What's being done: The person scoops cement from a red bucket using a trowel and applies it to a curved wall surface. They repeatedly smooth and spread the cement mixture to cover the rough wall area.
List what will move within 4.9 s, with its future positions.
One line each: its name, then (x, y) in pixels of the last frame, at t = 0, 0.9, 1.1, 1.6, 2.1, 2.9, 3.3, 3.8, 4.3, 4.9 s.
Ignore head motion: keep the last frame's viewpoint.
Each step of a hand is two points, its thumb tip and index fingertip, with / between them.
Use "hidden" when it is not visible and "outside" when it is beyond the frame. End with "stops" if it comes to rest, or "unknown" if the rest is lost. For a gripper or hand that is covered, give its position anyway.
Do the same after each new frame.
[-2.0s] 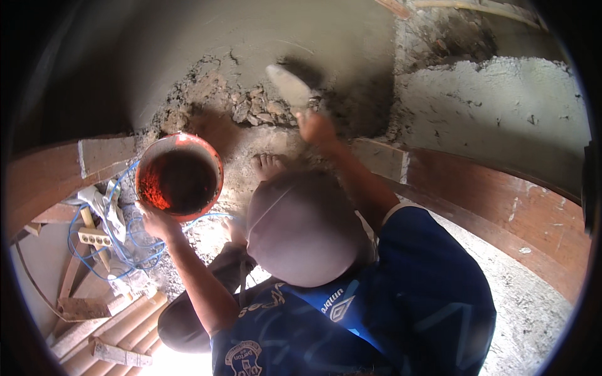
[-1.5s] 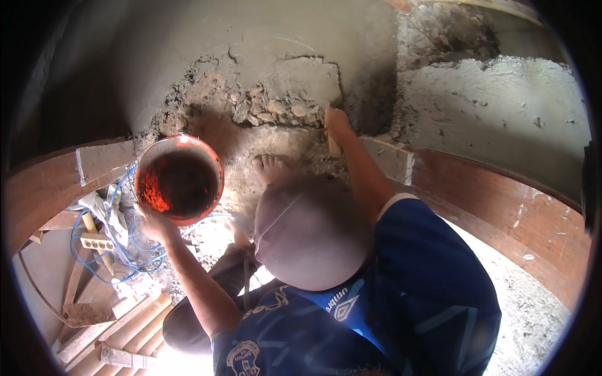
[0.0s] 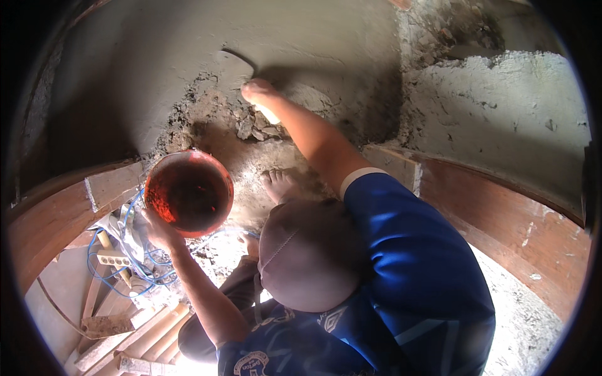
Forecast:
red bucket: (188, 194) (190, 193) (189, 194) (189, 194) (192, 191) (195, 196) (210, 183) (209, 185) (221, 179) (221, 176)
trowel with wooden handle: (239, 74) (229, 85) (212, 86) (232, 49) (363, 87) (340, 105) (226, 161) (229, 168) (221, 147) (249, 159)
left hand: (144, 208)/(158, 213) (144, 208)/(158, 212) (144, 209)/(158, 214) (143, 210)/(159, 213) (143, 210)/(158, 212) (155, 212)/(166, 216) (160, 187)/(173, 193) (161, 185)/(173, 184) (179, 159)/(187, 168) (194, 163)/(201, 175)
right hand: (244, 88)/(248, 92) (227, 92)/(231, 98) (221, 100)/(227, 102) (231, 63)/(235, 61) (349, 87)/(349, 90) (329, 124)/(332, 127) (262, 159)/(260, 151) (249, 167)/(248, 159) (246, 158)/(244, 152) (260, 158)/(260, 153)

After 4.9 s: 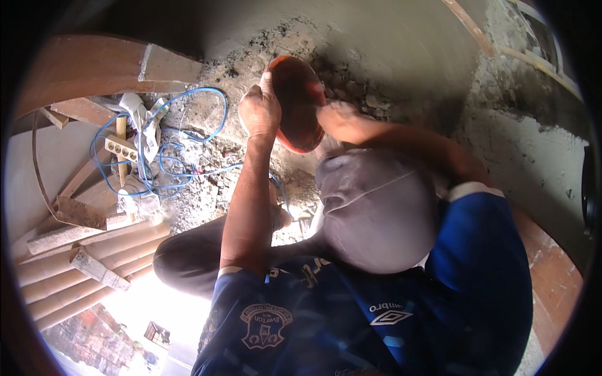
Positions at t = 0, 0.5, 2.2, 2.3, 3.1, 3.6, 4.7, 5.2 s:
red bucket: (288, 103) (291, 115) (266, 104) stops
trowel with wooden handle: (313, 106) (311, 101) (392, 105) (395, 105) (389, 135) (392, 115) (404, 119) (354, 78)
left hand: (271, 78)/(266, 95) (278, 89)/(271, 93) (207, 97)/(225, 102) (209, 97)/(224, 103) (210, 85)/(221, 101) (214, 86)/(223, 102) (220, 78)/(220, 98) (208, 83)/(222, 92)
right hand: (325, 109)/(324, 106) (332, 115)/(327, 110) (392, 130)/(398, 129) (396, 130)/(401, 129) (375, 154)/(378, 156) (378, 138)/(383, 139) (388, 124)/(386, 130) (367, 97)/(367, 103)

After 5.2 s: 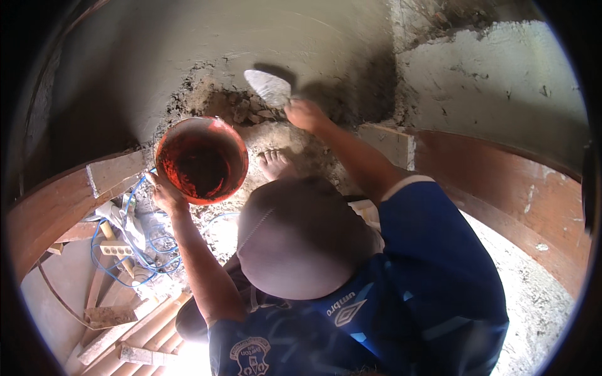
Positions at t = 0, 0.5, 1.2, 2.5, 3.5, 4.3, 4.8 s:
red bucket: (201, 160) (201, 162) (199, 160) (204, 159) (221, 166) (196, 171) (196, 178)
trowel with wooden handle: (273, 91) (334, 64) (224, 148) (210, 137) (242, 144) (203, 169) (283, 99)
left hand: (147, 172)/(164, 170) (169, 177)/(156, 170) (152, 149)/(166, 157) (160, 149)/(172, 159) (201, 168)/(210, 171) (152, 199)/(171, 189) (156, 214)/(171, 198)
right hand: (294, 102)/(298, 108) (329, 83)/(331, 87) (243, 151)/(243, 147) (232, 143)/(227, 137) (268, 154)/(263, 151) (254, 177)/(244, 173) (299, 108)/(303, 99)

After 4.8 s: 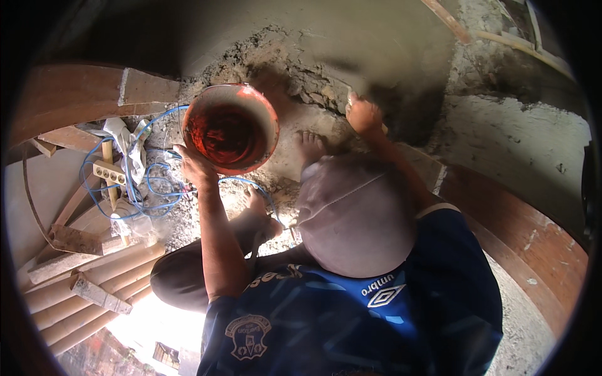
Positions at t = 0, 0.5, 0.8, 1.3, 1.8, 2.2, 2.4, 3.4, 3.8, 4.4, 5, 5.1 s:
red bucket: (230, 129) (241, 123) (247, 118) (255, 114) (256, 111) (242, 117) (245, 116) (246, 125) (241, 125) (249, 124) (266, 127) (265, 128)
trowel with wooden handle: (340, 91) (257, 96) (276, 121) (264, 97) (257, 100) (251, 101) (259, 108) (246, 121) (240, 111) (273, 126) (283, 124) (288, 127)
left hand: (175, 147)/(194, 139) (188, 105)/(207, 116) (201, 97)/(215, 114) (213, 88)/(224, 105) (224, 78)/(224, 99) (190, 91)/(207, 100) (198, 89)/(205, 104) (195, 106)/(206, 122) (189, 108)/(206, 123) (206, 102)/(220, 118) (244, 115)/(249, 121) (243, 118)/(249, 127)
right hand: (351, 105)/(357, 99) (283, 113)/(281, 109) (292, 129)/(295, 127) (282, 119)/(281, 117) (278, 119)/(274, 111) (273, 120)/(272, 115) (275, 120)/(275, 114) (267, 130)/(265, 128) (262, 118)/(263, 115) (287, 122)/(288, 120) (305, 142)/(303, 137) (308, 145)/(304, 141)

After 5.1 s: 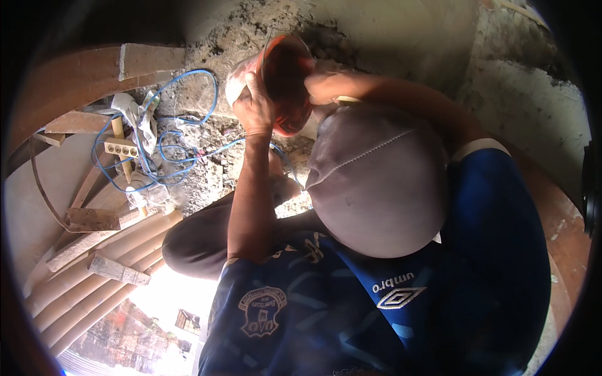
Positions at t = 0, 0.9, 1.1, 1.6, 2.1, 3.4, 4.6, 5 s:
red bucket: (277, 84) (260, 92) (245, 86) (251, 86) (248, 74) (248, 71) (229, 88) (234, 94)
trowel with wooden handle: (303, 84) (275, 99) (297, 59) (317, 24) (281, 78) (257, 83) (322, 47) (332, 45)
left hand: (251, 74)/(260, 84) (199, 104)/(221, 112) (183, 104)/(213, 99) (185, 98)/(210, 100) (214, 74)/(224, 87) (212, 73)/(230, 85) (173, 111)/(193, 107) (181, 117)/(194, 106)
right hand: (326, 102)/(321, 97) (310, 110)/(312, 110) (342, 97)/(339, 91) (340, 57)/(349, 53) (295, 88)/(307, 87) (287, 94)/(279, 83) (344, 82)/(349, 85) (348, 79)/(349, 80)

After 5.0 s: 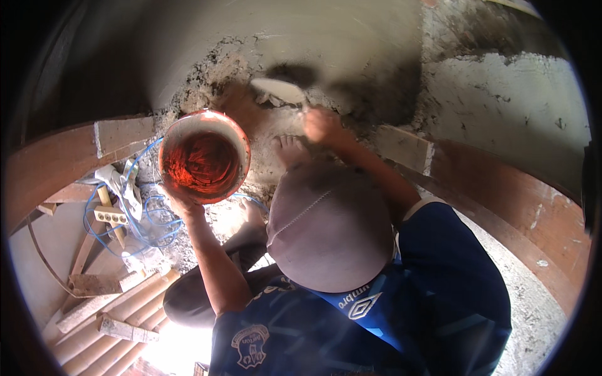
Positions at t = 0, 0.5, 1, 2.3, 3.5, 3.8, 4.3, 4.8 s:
red bucket: (204, 157) (205, 156) (209, 146) (206, 149) (203, 154) (205, 151) (208, 144) (209, 143)
trowel with wooden handle: (285, 92) (297, 71) (276, 71) (312, 63) (367, 60) (366, 63) (369, 78) (347, 80)
left hand: (160, 186)/(170, 173) (158, 181)/(170, 172) (158, 161)/(174, 158) (160, 164)/(171, 165) (156, 171)/(168, 163) (160, 168)/(167, 163) (158, 159)/(171, 143) (159, 157)/(171, 145)
right hand: (305, 122)/(307, 123) (308, 91)/(309, 91) (289, 79)/(297, 85) (325, 77)/(327, 85) (368, 71)/(364, 77) (362, 83)/(356, 91) (362, 100)/(359, 106) (335, 112)/(339, 113)

